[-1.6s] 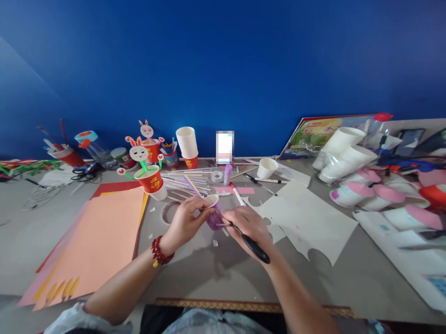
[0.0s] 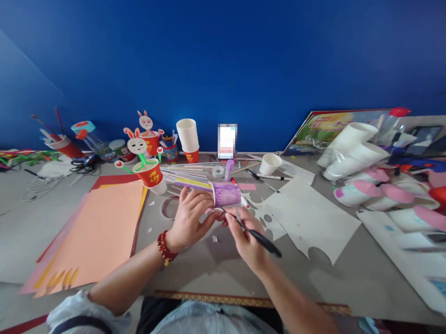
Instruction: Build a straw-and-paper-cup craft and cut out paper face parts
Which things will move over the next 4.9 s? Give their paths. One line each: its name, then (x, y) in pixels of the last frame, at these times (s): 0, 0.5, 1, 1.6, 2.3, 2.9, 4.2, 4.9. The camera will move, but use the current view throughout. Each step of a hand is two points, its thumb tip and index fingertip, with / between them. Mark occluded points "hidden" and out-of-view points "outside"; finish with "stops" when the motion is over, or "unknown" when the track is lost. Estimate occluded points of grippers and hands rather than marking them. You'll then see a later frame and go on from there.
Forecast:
purple paper cup with straw and paper strips: (225, 194) (220, 188) (227, 197) (217, 205) (204, 223) (211, 196) (220, 189) (218, 206)
black-handled scissors: (255, 235) (250, 225) (246, 240) (252, 229) (247, 230) (247, 215) hidden (252, 217)
right hand: (228, 215)/(222, 216) (230, 210)/(225, 216) (228, 219)/(219, 216) (231, 213)/(225, 212) (224, 219)/(221, 224) (232, 204)/(229, 215) unknown

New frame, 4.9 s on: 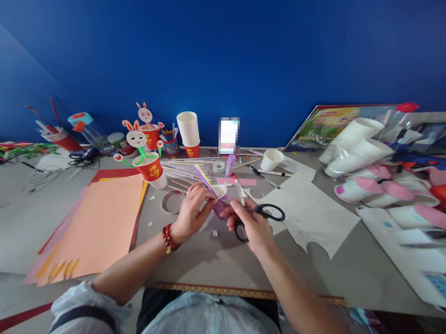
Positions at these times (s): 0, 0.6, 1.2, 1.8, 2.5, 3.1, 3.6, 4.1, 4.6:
purple paper cup with straw and paper strips: (220, 201) (204, 221) (199, 223) (204, 196) (204, 199) (204, 199) (206, 198) (206, 201) (212, 216)
black-handled scissors: (254, 212) (251, 220) (251, 218) (254, 215) (257, 226) (258, 218) (259, 216) (252, 232) (253, 209)
left hand: (214, 201)/(216, 202) (215, 201)/(210, 202) (212, 200)/(213, 203) (210, 202)/(205, 179) (207, 195)/(213, 194) (215, 214)/(208, 189) (214, 209)/(207, 187) (212, 197)/(212, 194) (220, 227)/(218, 201)
right hand: (232, 201)/(229, 208) (227, 214)/(223, 222) (228, 215)/(225, 223) (232, 204)/(229, 210) (227, 215)/(220, 217) (228, 208)/(225, 214) (229, 208)/(225, 214) (224, 216)/(219, 219) (228, 204)/(229, 210)

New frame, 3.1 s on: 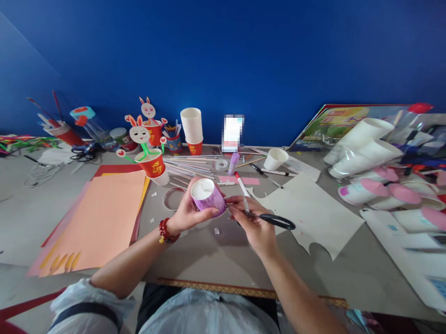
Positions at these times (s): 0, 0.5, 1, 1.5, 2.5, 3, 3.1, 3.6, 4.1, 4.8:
purple paper cup with straw and paper strips: (208, 198) (209, 197) (210, 199) (215, 214) (221, 220) (220, 202) (219, 201) (222, 198) (223, 198) (225, 191)
black-handled scissors: (262, 218) (263, 216) (257, 232) (257, 208) (256, 239) (251, 243) (250, 241) (257, 236) (259, 235) (253, 234)
left hand: (219, 213)/(212, 187) (217, 208)/(210, 185) (216, 195)/(215, 192) (223, 226)/(223, 200) (220, 218)/(223, 200) (217, 211)/(219, 209) (217, 211)/(219, 211) (219, 209)/(216, 211) (215, 203)/(215, 201) (216, 205)/(213, 203)
right hand: (232, 207)/(229, 213) (233, 207)/(229, 212) (227, 215)/(222, 218) (232, 203)/(232, 209) (231, 213)/(225, 211) stops

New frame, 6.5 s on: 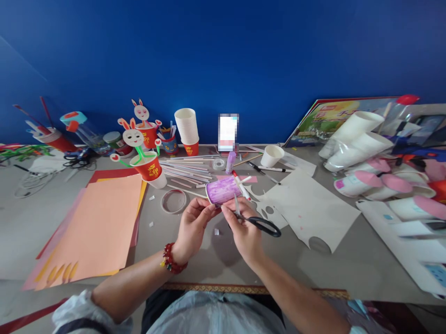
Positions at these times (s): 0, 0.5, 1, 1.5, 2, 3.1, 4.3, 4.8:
purple paper cup with straw and paper strips: (222, 191) (224, 193) (223, 194) (222, 194) (212, 202) (211, 224) (219, 217) (207, 231)
black-handled scissors: (251, 221) (251, 228) (251, 224) (251, 221) (259, 217) (241, 210) (267, 225) (260, 224)
left hand: (215, 206)/(210, 208) (214, 205)/(211, 207) (219, 208)/(213, 208) (211, 201)/(207, 202) (207, 196)/(206, 194) (207, 202)/(209, 207) (211, 211)/(214, 211) (210, 214)/(221, 213)
right hand: (226, 206)/(224, 213) (225, 209)/(222, 214) (226, 210)/(224, 215) (228, 207)/(226, 205) (229, 206)/(228, 199) (247, 212)/(240, 208) (271, 237)/(276, 232) (271, 230)/(280, 225)

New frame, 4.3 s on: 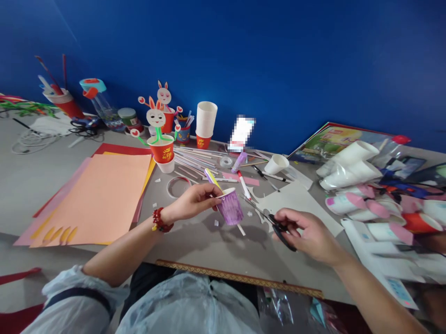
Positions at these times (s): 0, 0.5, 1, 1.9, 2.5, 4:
purple paper cup with straw and paper strips: (229, 207) (216, 217) (212, 220) (215, 220) (217, 216) (217, 203)
black-handled scissors: (270, 222) (266, 219) (265, 221) (264, 224) (267, 222) (262, 217)
left hand: (223, 200)/(224, 201) (222, 203)/(231, 204) (224, 207)/(230, 210) (224, 216)/(232, 218) (221, 209)/(232, 211) (218, 198)/(228, 196)

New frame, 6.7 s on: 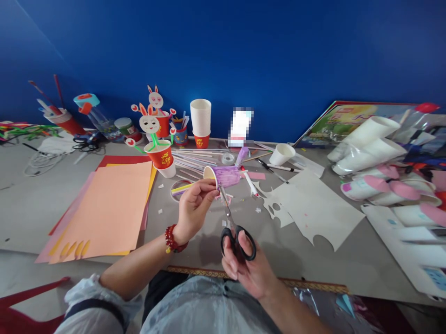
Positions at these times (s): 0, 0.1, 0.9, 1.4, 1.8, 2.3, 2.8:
purple paper cup with straw and paper strips: (222, 176) (223, 176) (232, 189) (230, 198) (231, 201) (230, 197) (232, 194)
black-handled scissors: (233, 227) (232, 227) (240, 228) (253, 230) (252, 227) (266, 227) (254, 206)
left hand: (217, 192)/(216, 191) (218, 192)/(216, 191) (220, 188)/(219, 189) (221, 191)/(220, 194) (221, 191)/(220, 195) (220, 189)/(219, 192) (224, 206)/(232, 204)
right hand: (240, 230)/(226, 246) (238, 232)/(224, 246) (238, 233)/(243, 245) (250, 237)/(265, 243) (254, 234)/(263, 239) (262, 229)/(258, 233) (260, 211)/(264, 210)

